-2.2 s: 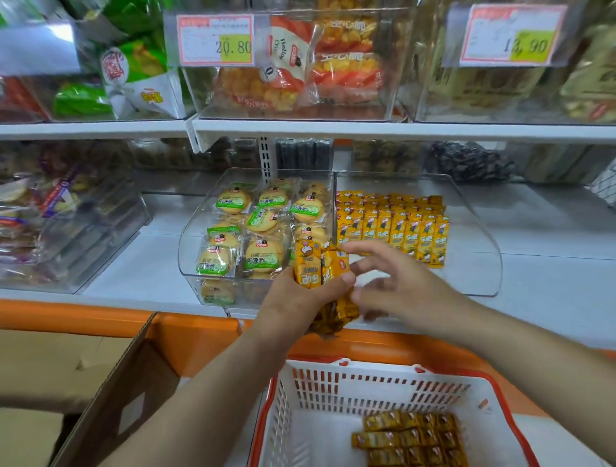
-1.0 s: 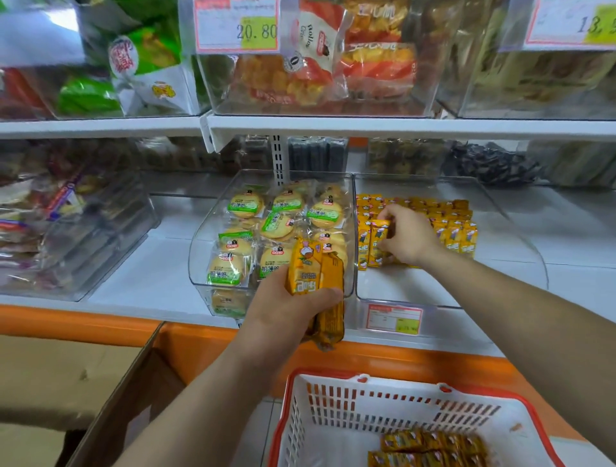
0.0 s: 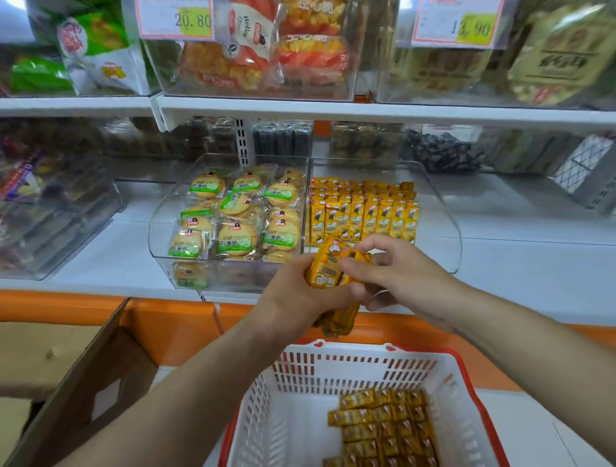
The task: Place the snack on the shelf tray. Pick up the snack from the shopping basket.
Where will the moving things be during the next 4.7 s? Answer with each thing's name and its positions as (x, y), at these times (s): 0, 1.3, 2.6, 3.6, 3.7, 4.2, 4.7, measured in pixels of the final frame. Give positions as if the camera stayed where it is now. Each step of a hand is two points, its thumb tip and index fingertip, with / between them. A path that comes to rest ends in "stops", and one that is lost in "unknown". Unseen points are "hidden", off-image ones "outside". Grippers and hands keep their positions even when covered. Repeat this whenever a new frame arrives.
yellow snack packet: (350, 267) (360, 222) (345, 228) stops
yellow snack packet: hidden (288, 253) (335, 261) (361, 227) (358, 229) stops
left hand: (365, 289)/(352, 273) (302, 249)/(300, 244) (351, 268)/(330, 247) (330, 266)/(303, 232) (331, 268)/(305, 238) (323, 257)/(301, 219) (320, 426)/(309, 409)
right hand: (341, 262)/(345, 253) (357, 224)/(368, 201) (359, 268)/(363, 256) (364, 218)/(365, 205) (361, 219)/(360, 207) (364, 223)/(367, 211) (354, 419)/(357, 410)

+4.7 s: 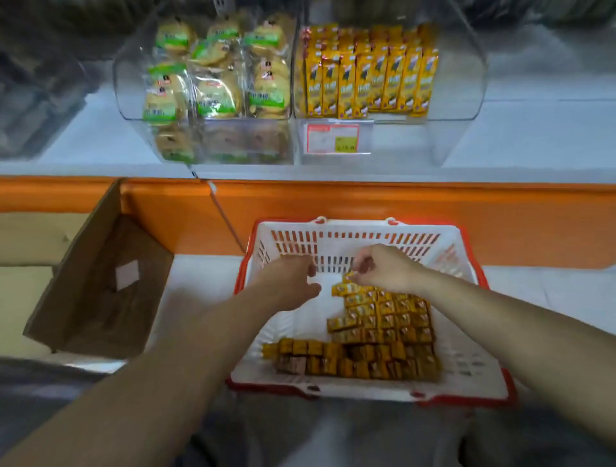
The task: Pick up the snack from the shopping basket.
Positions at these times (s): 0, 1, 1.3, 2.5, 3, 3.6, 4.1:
bunch of yellow snack packets: hidden (317, 328) (317, 327) (323, 298) (329, 284) (307, 305) (314, 315)
yellow snack packet: hidden hidden hidden (338, 276) (340, 265) (351, 290) (336, 303)
left hand: (320, 285)/(310, 274) (314, 332)/(312, 324) (315, 333)/(310, 319) (323, 281)/(321, 280) (328, 271)/(326, 266) (320, 304)/(304, 304) (321, 305)/(313, 311)
right hand: (352, 280)/(355, 273) (338, 331)/(327, 309) (335, 338)/(325, 312) (342, 266)/(339, 265) (341, 271)/(346, 265) (342, 304)/(347, 292) (327, 303)/(332, 301)

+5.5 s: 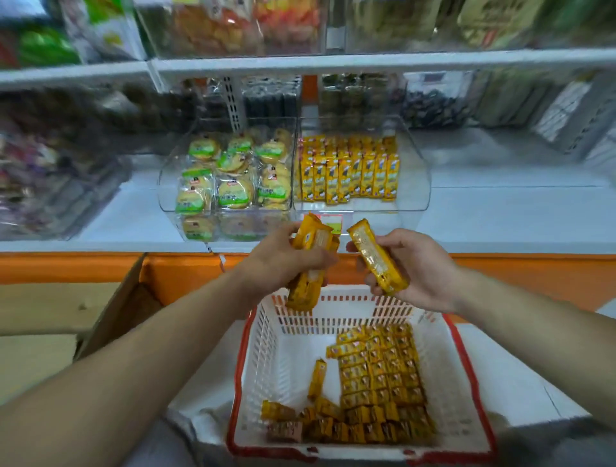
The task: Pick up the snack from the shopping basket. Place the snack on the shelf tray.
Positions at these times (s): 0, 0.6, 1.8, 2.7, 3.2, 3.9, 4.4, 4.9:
bunch of yellow snack packets: (310, 263) (298, 218) (294, 207) (320, 211) (314, 208) (313, 206) (303, 200) (311, 198)
yellow snack packet: (377, 257) (356, 218) (358, 183) (355, 171) stops
yellow snack packet: hidden hidden hidden (345, 205) (366, 203) (352, 204) (383, 157) (373, 181)
left hand: (333, 258)/(325, 238) (321, 206)/(310, 197) (313, 195)/(297, 184) (331, 191)/(335, 196) (326, 186)/(332, 193) (325, 184)/(328, 188) (315, 182)/(310, 178) (323, 185)/(315, 178)
right hand: (373, 243)/(345, 249) (340, 223)/(347, 204) (362, 182)/(364, 162) (344, 200)/(340, 185) (346, 210)/(347, 187) (348, 215)/(343, 180) (380, 164)/(377, 152) (379, 176)/(367, 158)

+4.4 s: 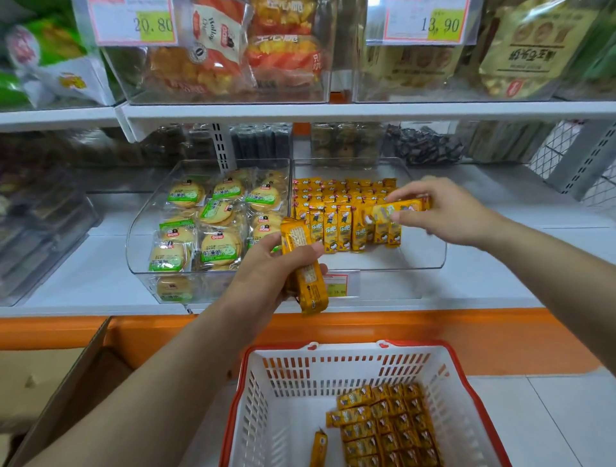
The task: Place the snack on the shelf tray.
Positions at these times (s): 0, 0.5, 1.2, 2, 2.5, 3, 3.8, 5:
bunch of yellow snack packets: (304, 266) (312, 261) (325, 269) hidden hidden hidden hidden hidden
yellow snack packet: (395, 210) (376, 229) stops
yellow snack packet: hidden hidden hidden (375, 259) (389, 285) (405, 217) (389, 230) (391, 229)
yellow snack packet: hidden hidden hidden (302, 254) (326, 264) (309, 259) (329, 254) (405, 241)
left hand: (320, 248)/(311, 237) (329, 249)/(316, 234) (342, 246)/(328, 248) (343, 240)/(307, 231) (362, 256)/(351, 253) (329, 245)/(323, 239) (349, 241)/(331, 228) (411, 245)/(392, 222)
right hand: (389, 217)/(386, 203) (382, 222)/(368, 202) (352, 258)/(353, 245) (393, 242)/(369, 257) (380, 295)/(363, 236) (399, 225)/(401, 192) (380, 207)/(381, 186) (437, 252)/(439, 243)

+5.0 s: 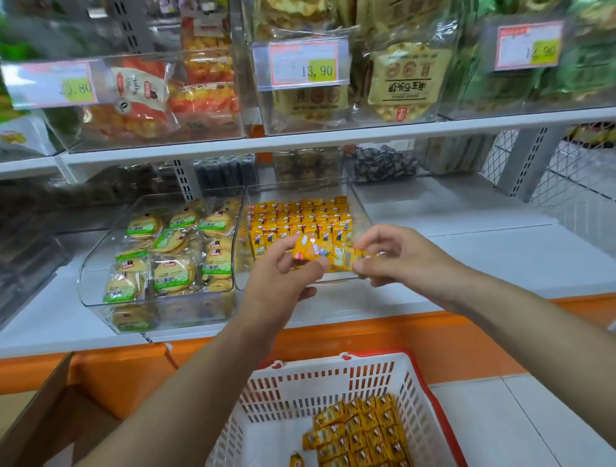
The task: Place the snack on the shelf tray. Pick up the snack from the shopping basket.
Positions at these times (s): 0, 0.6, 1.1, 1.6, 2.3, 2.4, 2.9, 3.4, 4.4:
yellow snack packet: (329, 253) (362, 212) (351, 232) (351, 243) (349, 237) stops
left hand: (327, 256)/(313, 237) (341, 227)/(333, 210) (340, 247)/(332, 223) (340, 245)/(330, 215) (352, 252)/(347, 205) (352, 253)/(348, 206) (332, 259)/(339, 205) (340, 271)/(338, 261) outside/(290, 459)
right hand: (351, 261)/(352, 252) (358, 210)/(359, 190) (349, 229)/(343, 210) (339, 222)/(341, 211) (343, 278)/(359, 206) (343, 279)/(357, 206) (344, 279)/(360, 207) (348, 277)/(354, 236) (332, 465)/(339, 431)

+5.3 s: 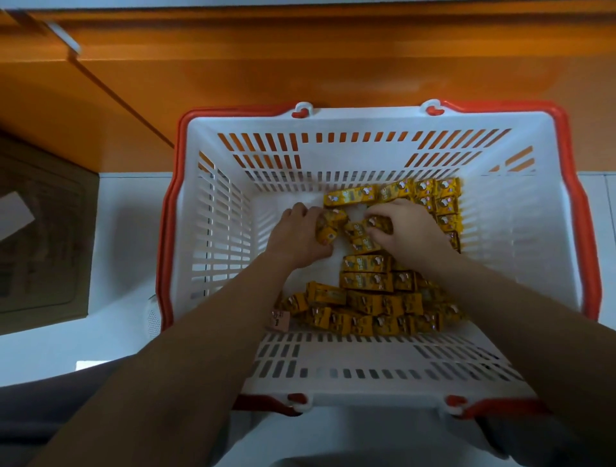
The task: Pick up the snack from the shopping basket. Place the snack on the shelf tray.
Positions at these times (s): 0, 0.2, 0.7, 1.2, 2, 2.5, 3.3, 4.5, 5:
bunch of yellow snack packets: (329, 226) (315, 233) (312, 209) hidden hidden hidden hidden hidden hidden
yellow snack packet: (371, 227) (366, 223) (405, 155) hidden hidden hidden outside hidden hidden
left hand: (330, 246)/(319, 209) (324, 246)/(308, 226) (348, 196)/(321, 197) unknown
right hand: (367, 225)/(364, 212) (366, 220)/(362, 208) (414, 152)/(417, 136) unknown

